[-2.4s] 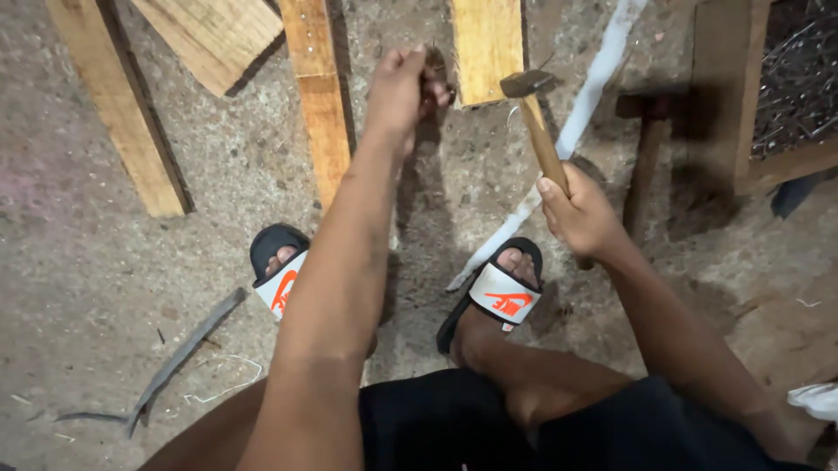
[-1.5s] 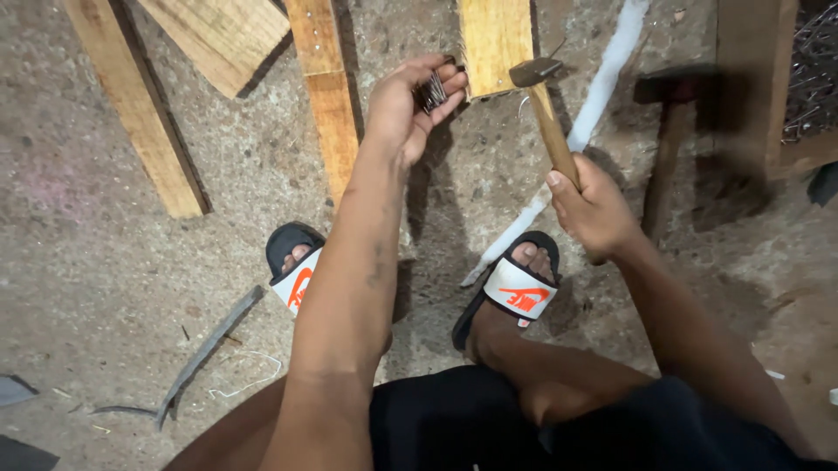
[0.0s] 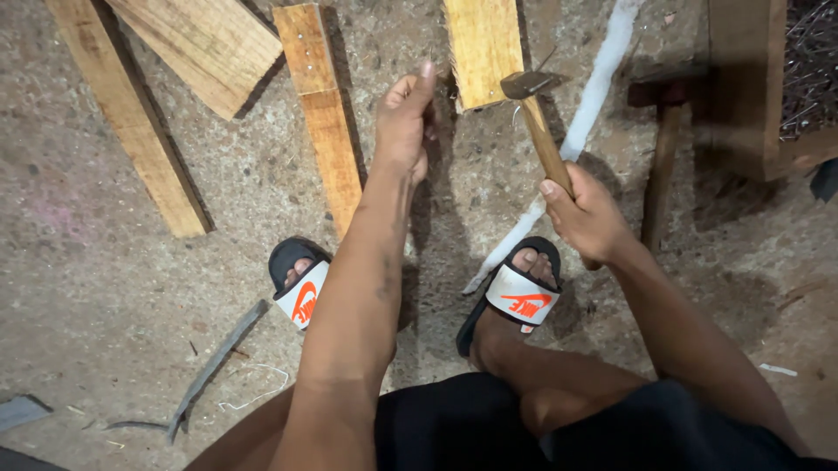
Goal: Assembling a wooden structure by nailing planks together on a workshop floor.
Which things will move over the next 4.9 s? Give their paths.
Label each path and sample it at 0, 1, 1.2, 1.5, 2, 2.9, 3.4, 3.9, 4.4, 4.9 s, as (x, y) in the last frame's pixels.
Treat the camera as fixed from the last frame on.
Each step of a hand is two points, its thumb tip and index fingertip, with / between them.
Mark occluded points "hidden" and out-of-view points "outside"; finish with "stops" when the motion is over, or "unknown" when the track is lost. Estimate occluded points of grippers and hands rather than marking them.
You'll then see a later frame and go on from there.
wooden-handled hammer: (543, 136) (545, 133) (560, 130) (541, 137) (689, 94) (553, 154) (548, 147) (554, 174) (550, 163) (573, 165)
handful of nails: (427, 115) hidden hidden hidden hidden (451, 66) (445, 53) (449, 56) (448, 53) (415, 58)
left hand: (419, 64)/(421, 105) (474, 95)/(480, 89) (478, 99)/(477, 90) (477, 96)/(476, 86) (476, 87)/(473, 75) (489, 59)/(455, 85) (485, 47)/(454, 74) (487, 54)/(454, 80) (489, 51)/(454, 76) (403, 14)/(424, 27)
right hand: (545, 184)/(548, 195) (547, 184)/(548, 196) (553, 198)/(552, 205) (545, 203)/(544, 202) (608, 218)/(598, 216) (592, 210)/(593, 214) (574, 204)/(581, 221) (571, 225)/(584, 233) (570, 220)/(572, 228) (573, 226)/(574, 248)

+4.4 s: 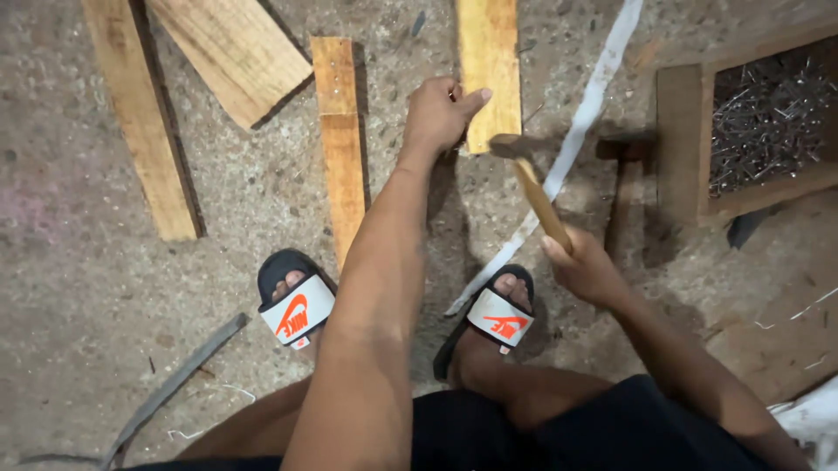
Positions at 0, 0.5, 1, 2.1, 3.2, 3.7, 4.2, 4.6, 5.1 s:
wooden-handled hammer: (534, 194) (552, 197) (569, 193) (569, 198) (570, 196) (585, 174) (621, 183) (790, 201) (626, 153)
handful of nails: (454, 93) (426, 93) (460, 100) (478, 112) hidden hidden hidden hidden (470, 86)
left hand: (489, 96)/(457, 113) (421, 56)/(437, 69) (466, 74)/(475, 69) (500, 80)/(502, 71) (524, 119)/(523, 113) (519, 128)/(523, 123) (522, 128)/(525, 122) (518, 118)/(520, 114) (511, 84)/(474, 105)
right hand: (550, 242)/(550, 250) (551, 248)/(551, 269) (562, 249)/(558, 264) (565, 253)/(563, 271) (566, 252)/(563, 267) (581, 243)/(577, 254) (593, 244)/(590, 248) (691, 264)/(663, 264) (618, 245)/(608, 254)

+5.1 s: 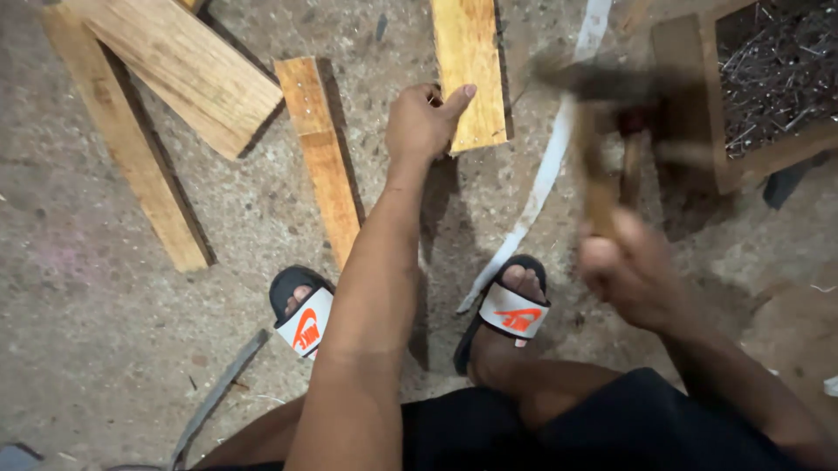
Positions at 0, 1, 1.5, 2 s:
wooden-handled hammer: (596, 150) (613, 149) (594, 183) (581, 208)
left hand: (475, 91)/(444, 115) (472, 87)/(450, 99) (481, 101)/(458, 112) (484, 97)/(456, 118)
right hand: (597, 249)/(591, 257) (618, 256)/(611, 268) (585, 241)/(585, 248) (570, 262)/(573, 271)

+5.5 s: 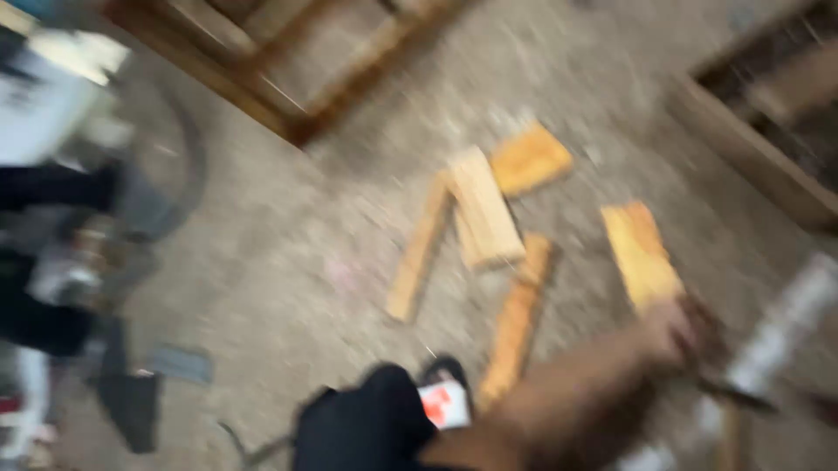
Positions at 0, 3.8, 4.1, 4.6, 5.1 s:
wooden-handled hammer: (733, 425) (620, 130) outside outside outside
narrow orange plank with nailed block: (516, 321) hidden outside outside outside
left hand: (684, 294)/(679, 299) outside outside outside outside
right hand: (642, 422)/(648, 443) (414, 254)/(498, 307) outside outside (116, 19)/(113, 65)

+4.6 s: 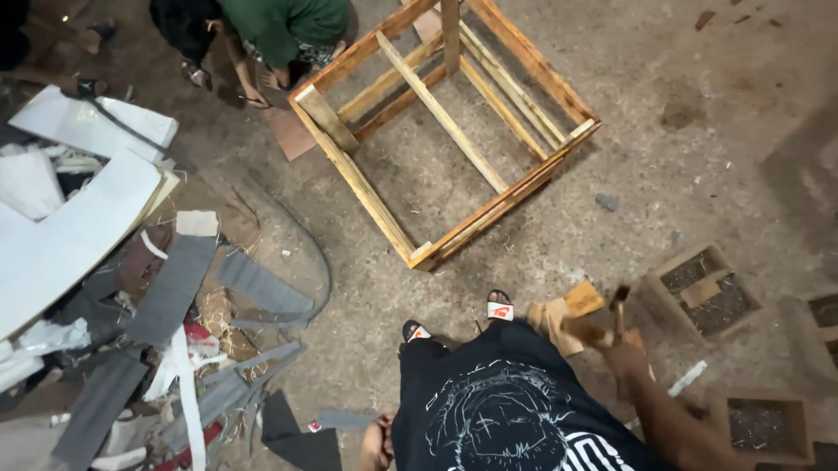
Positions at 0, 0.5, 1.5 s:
wooden-handled hammer: (618, 318) (615, 375) (604, 370)
narrow orange plank with nailed block: (592, 336) (587, 411) (576, 383)
left hand: (389, 419)/(397, 414) (345, 350)/(353, 345) (358, 388)/(362, 385)
right hand: (592, 342)/(605, 350) (590, 396)/(597, 414) (582, 394)/(593, 411)

